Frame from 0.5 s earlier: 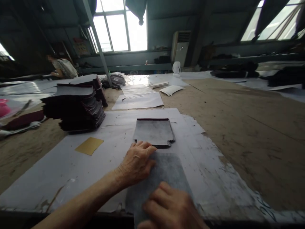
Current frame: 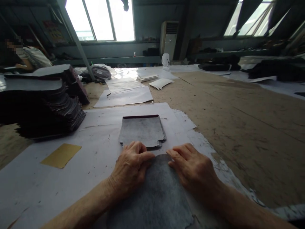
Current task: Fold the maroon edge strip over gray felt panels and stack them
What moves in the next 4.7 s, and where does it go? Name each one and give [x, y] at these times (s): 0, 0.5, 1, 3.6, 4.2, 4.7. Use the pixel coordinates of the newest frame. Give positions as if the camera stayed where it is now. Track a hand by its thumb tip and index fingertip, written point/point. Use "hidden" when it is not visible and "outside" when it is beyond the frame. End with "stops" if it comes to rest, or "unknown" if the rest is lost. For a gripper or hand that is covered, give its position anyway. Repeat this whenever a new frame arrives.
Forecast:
gray felt panel with maroon edge: [152, 194] [155, 193] [156, 190] [145, 189] [140, 199] [136, 195]
left hand: [147, 160]/[157, 158] [154, 162]/[162, 156] [159, 157]/[168, 158] [129, 169]/[144, 166] [127, 171]/[138, 168] [113, 169]/[126, 169]
right hand: [173, 159]/[166, 153] [181, 168]/[170, 165] [181, 167]/[170, 164] [155, 175]/[151, 172] [152, 170]/[142, 165] [139, 168]/[132, 165]

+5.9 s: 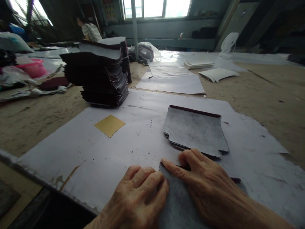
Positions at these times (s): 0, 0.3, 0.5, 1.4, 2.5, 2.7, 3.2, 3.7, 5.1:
gray felt panel with maroon edge: [188, 207] [188, 209] [191, 210] [197, 221] outside outside outside outside outside
left hand: [156, 198]/[171, 183] [158, 200]/[171, 183] [159, 200]/[172, 184] [154, 196]/[162, 170] [153, 195]/[173, 173] [156, 195]/[172, 169] [183, 178]/[177, 177] [178, 180]/[172, 176] [262, 225]/outside
right hand: [187, 176]/[163, 163] [188, 177]/[160, 163] [192, 174]/[169, 158] [193, 182]/[164, 164] [247, 186]/[235, 185] [246, 196]/[248, 198] [282, 227]/[270, 212] [280, 228]/[267, 219] outside

